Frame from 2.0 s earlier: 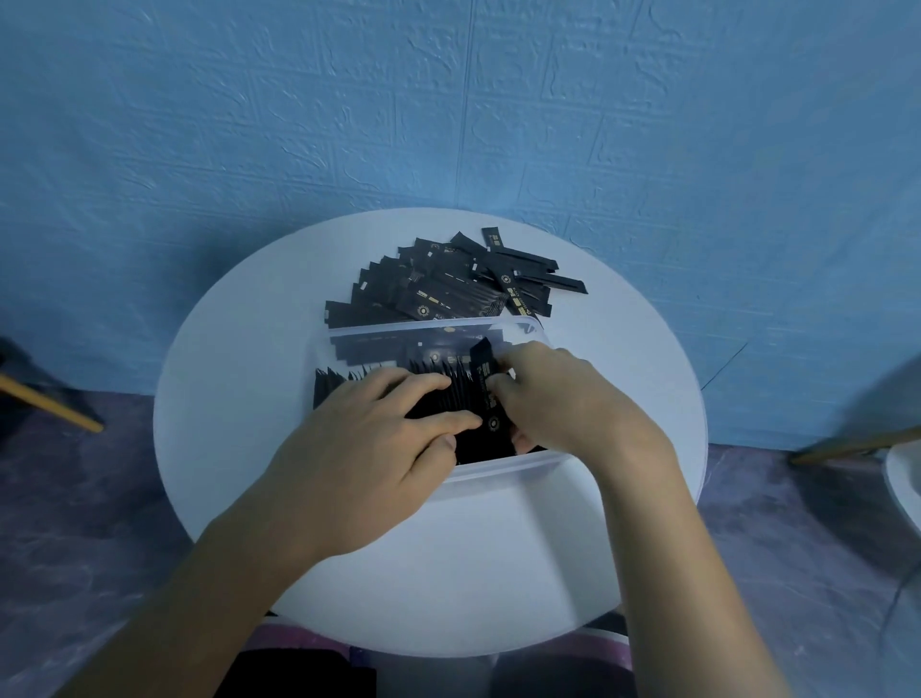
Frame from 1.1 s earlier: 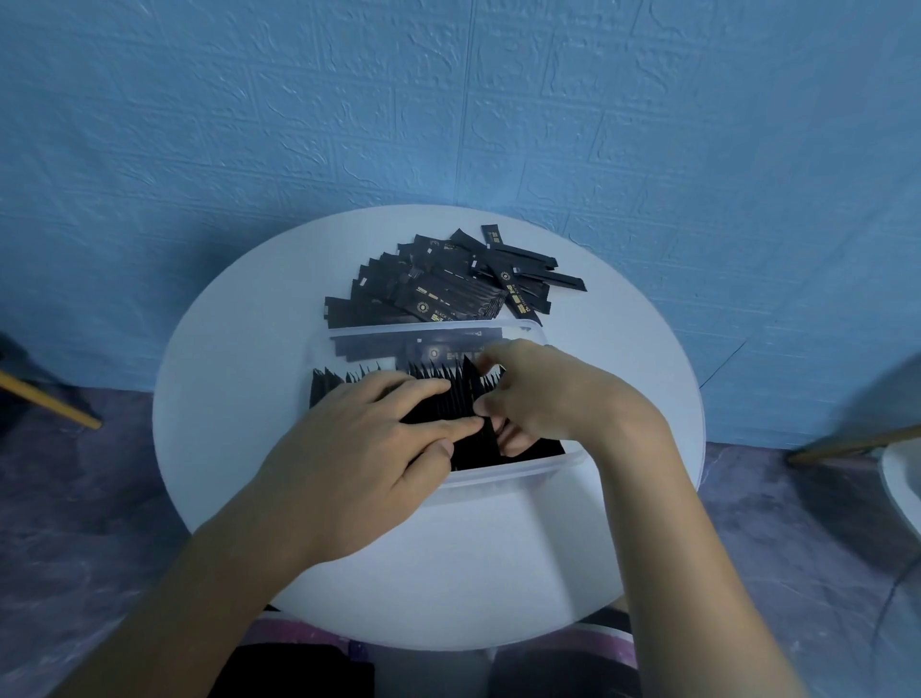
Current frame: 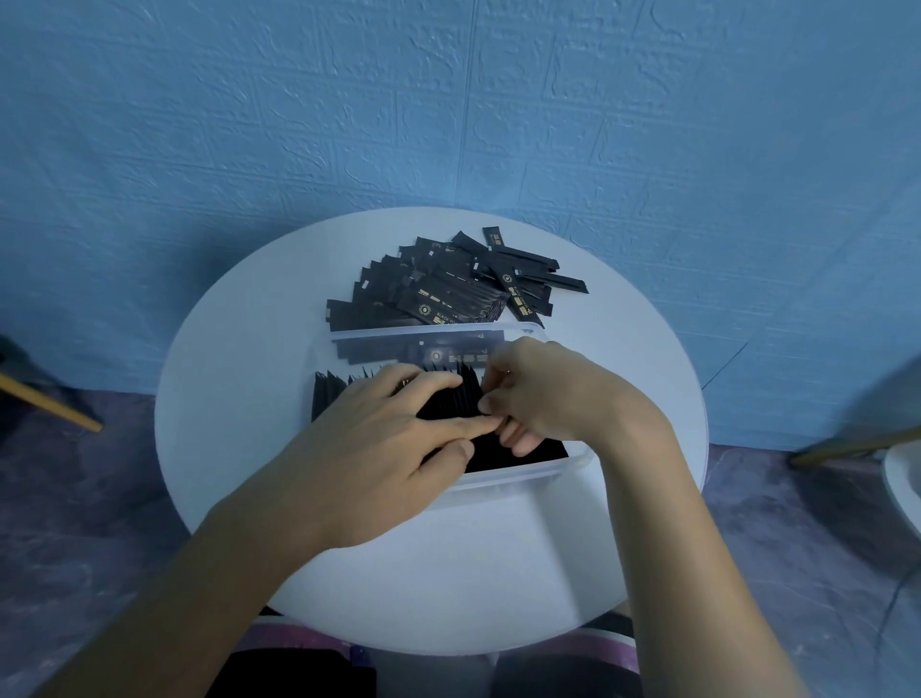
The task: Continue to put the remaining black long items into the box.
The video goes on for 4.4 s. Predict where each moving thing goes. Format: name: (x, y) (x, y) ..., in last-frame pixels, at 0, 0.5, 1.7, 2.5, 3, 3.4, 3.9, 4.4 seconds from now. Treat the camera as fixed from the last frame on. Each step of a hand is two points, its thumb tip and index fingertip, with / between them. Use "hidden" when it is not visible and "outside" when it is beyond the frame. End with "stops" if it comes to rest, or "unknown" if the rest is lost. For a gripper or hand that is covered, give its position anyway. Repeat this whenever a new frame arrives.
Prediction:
bunch of black sachets: (517, 298) (517, 298) (538, 311) (497, 391) (489, 394) (492, 397) (488, 408) (487, 408)
right hand: (490, 398)/(491, 407) (534, 294)/(529, 296) (542, 324)/(528, 312) (492, 400)/(491, 375) (490, 396)/(485, 390) (492, 384)/(467, 350) (499, 395)/(467, 351) (498, 390)/(469, 358)

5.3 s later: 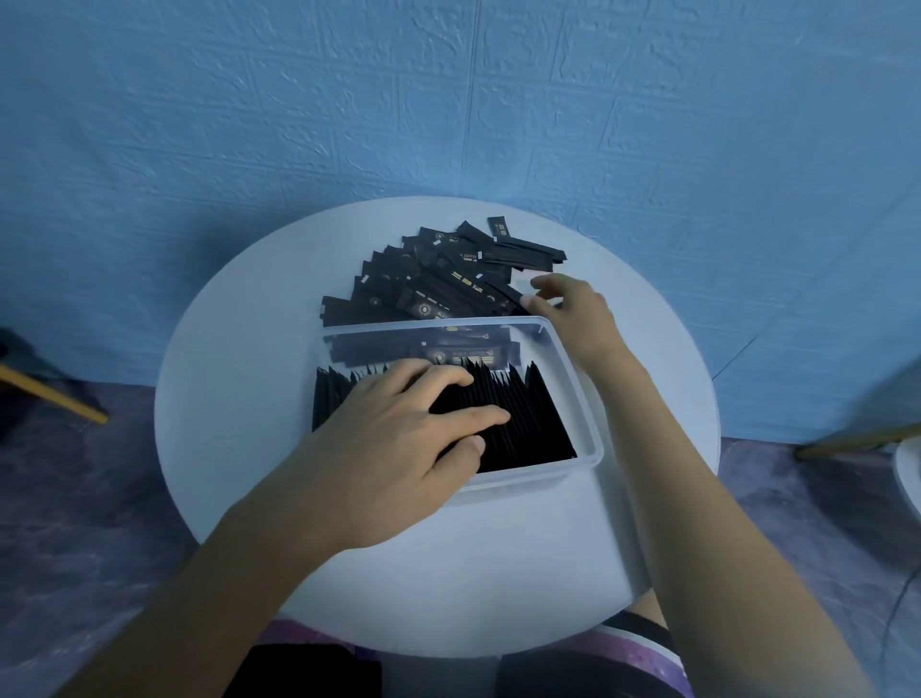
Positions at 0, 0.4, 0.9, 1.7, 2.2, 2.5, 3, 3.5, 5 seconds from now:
clear plastic box: (450, 404) (450, 404) (450, 404) (450, 404) (450, 404) (450, 404) (450, 404) (450, 404) (431, 420)
bunch of black sachets: (514, 296) (523, 300) (564, 309) (503, 391) (505, 395) (508, 401) (509, 404) (506, 405) hidden
left hand: (472, 432)/(501, 412) (470, 431)/(501, 411) (470, 430)/(501, 411) (466, 431)/(488, 410) (468, 430)/(492, 410) (468, 430)/(492, 410) (480, 432)/(505, 407) (496, 432)/(510, 426) (467, 440)/(499, 430)
right hand: (526, 297)/(530, 289) (539, 323)/(540, 325) (565, 318)/(563, 289) (520, 393)/(520, 405) (523, 400)/(503, 382) (512, 415)/(508, 389) (523, 402)/(513, 404) (527, 372)/(476, 350) (476, 343)/(464, 302)

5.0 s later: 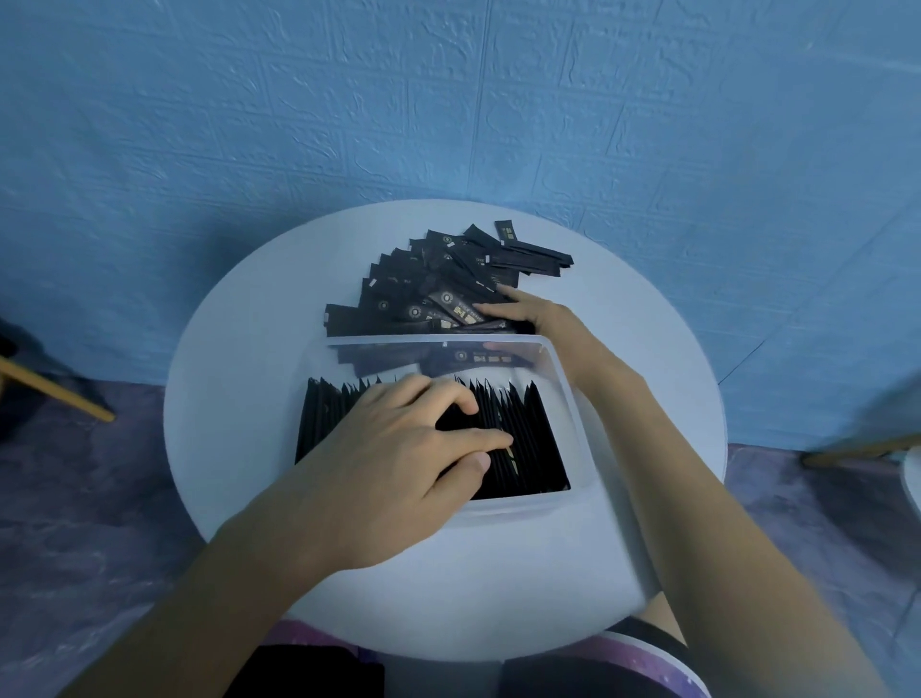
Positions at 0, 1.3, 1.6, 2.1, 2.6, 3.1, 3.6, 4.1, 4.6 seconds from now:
bunch of black sachets: (497, 325) (526, 377) (507, 398) (502, 401) (503, 404) (504, 408) hidden hidden hidden
bunch of black sachets: hidden hidden hidden hidden hidden hidden (510, 347) (511, 351) (552, 339)
left hand: (475, 444)/(507, 434) (474, 427)/(492, 415) (472, 430)/(490, 416) (475, 433)/(495, 417) (496, 424)/(498, 417) (487, 432)/(498, 421) (486, 433)/(514, 423) (488, 433)/(516, 421) (490, 432)/(522, 416)
right hand: (483, 346)/(471, 305) (521, 369)/(522, 327) (521, 376)/(510, 365) (512, 396)/(507, 389) unknown

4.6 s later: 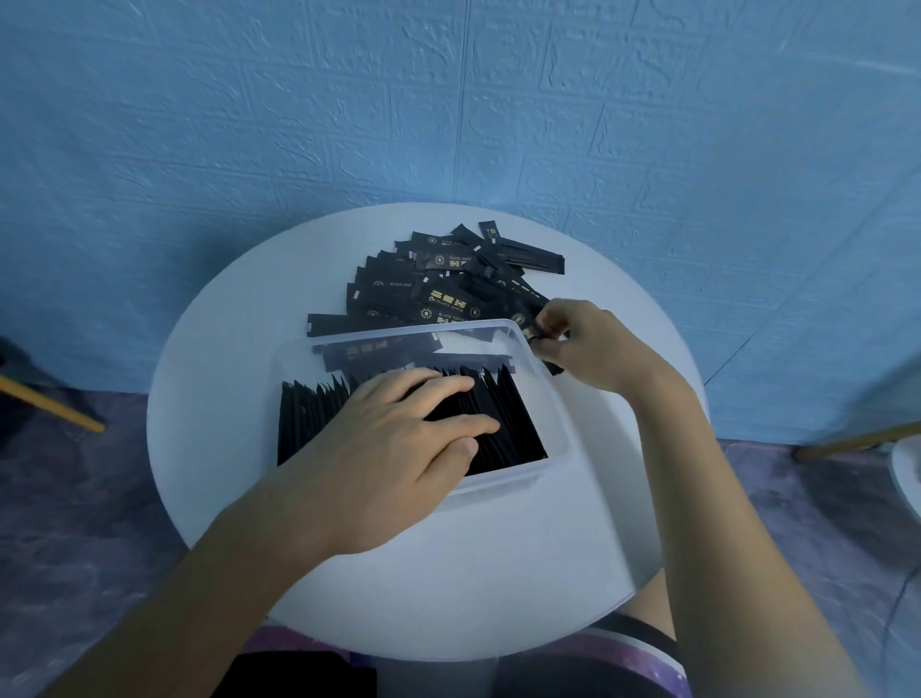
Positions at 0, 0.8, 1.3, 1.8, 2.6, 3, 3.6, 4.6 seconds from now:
bunch of black sachets: (535, 338) (493, 389) (493, 389) (494, 388) hidden hidden hidden hidden
bunch of black sachets: hidden (504, 300) (504, 300) (504, 300) (504, 296) (507, 300) (531, 383) (519, 403)
left hand: (469, 431)/(504, 415) (467, 433)/(495, 422) (485, 434)/(507, 414) (492, 430)/(518, 419) (487, 425)/(521, 413) (485, 425)/(520, 414) (487, 426)/(516, 415) (480, 407)/(490, 379)
right hand: (535, 343)/(540, 341) (498, 396)/(512, 389) (514, 396)/(499, 394) (509, 391)/(500, 387) (519, 310)/(516, 291) (530, 320)/(524, 313) (534, 388)/(524, 367) (527, 409)/(512, 388)

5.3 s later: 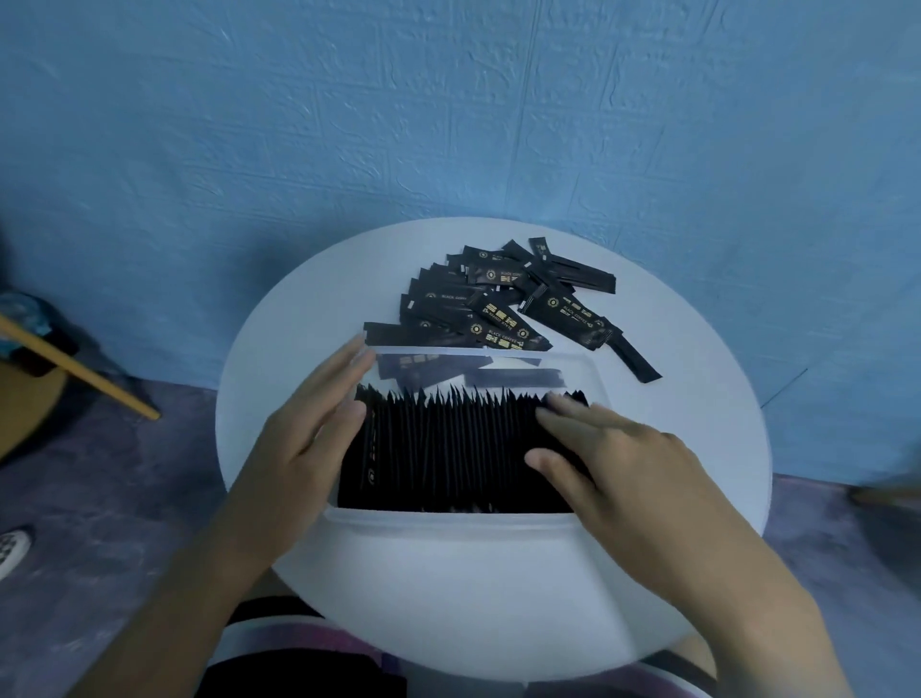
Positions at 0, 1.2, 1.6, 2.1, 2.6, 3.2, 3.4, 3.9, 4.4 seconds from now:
clear plastic box: (472, 436) (519, 444) (523, 435) (539, 436) stops
bunch of black sachets: (504, 318) (501, 269) (474, 420) (421, 436) (421, 434) (423, 434) (426, 431) hidden hidden
bunch of black sachets: hidden (501, 328) (501, 328) (501, 328) (501, 328) (501, 328) (493, 320) (503, 322) (465, 318)
left hand: (359, 403)/(378, 349) (390, 420)/(420, 370) (400, 420)/(397, 358) (415, 482)/(404, 390) (414, 483)/(403, 398) (408, 442)/(432, 415) (406, 437)/(428, 423) stops
right hand: (532, 445)/(534, 429) (514, 289)/(521, 286) (464, 417)/(459, 389) (411, 426)/(409, 384) (405, 427)/(412, 372) (451, 382)/(433, 367) (493, 315)/(485, 320) (523, 337)/(535, 336) (458, 325)/(462, 315)

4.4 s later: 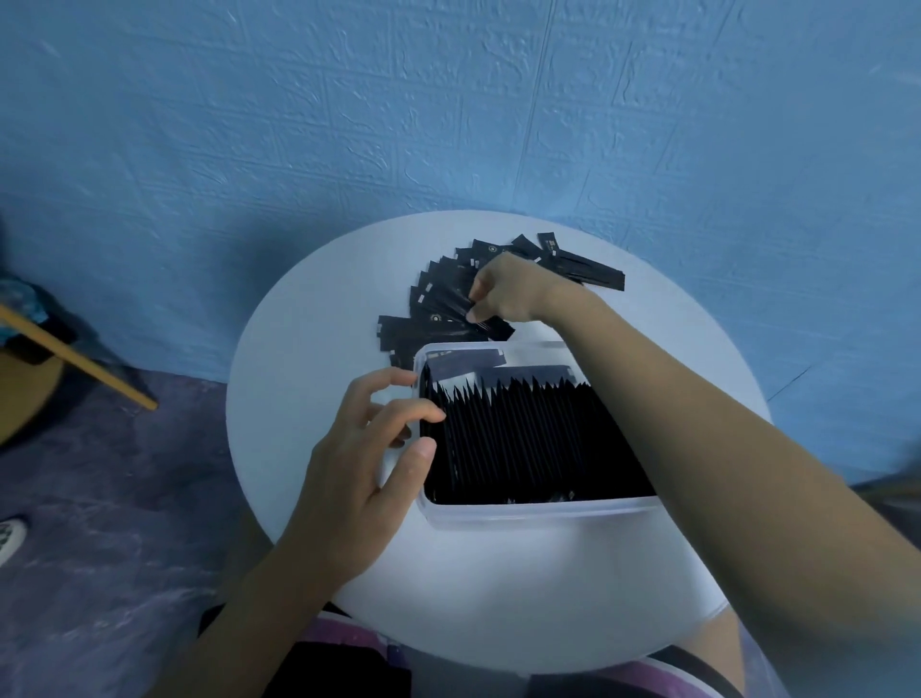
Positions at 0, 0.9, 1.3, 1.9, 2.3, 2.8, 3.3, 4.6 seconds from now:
bunch of black sachets: (478, 312) (485, 271) (485, 417) (445, 428) (446, 431) (447, 435) hidden hidden
bunch of black sachets: hidden (424, 345) (424, 345) (424, 345) (424, 345) (424, 345) (424, 345) (492, 321)
left hand: (421, 434)/(438, 416) (422, 434)/(440, 418) (426, 436)/(439, 418) (425, 435)/(442, 396) (422, 434)/(449, 401) (424, 435)/(457, 407) (422, 434)/(451, 418) (422, 435)/(451, 418)
right hand: (468, 320)/(472, 309) (489, 284)/(498, 277) (468, 415)/(470, 364) (443, 419)/(446, 367) (454, 431)/(446, 372) (462, 436)/(449, 388) (448, 343)/(441, 326) (523, 331)/(501, 341)

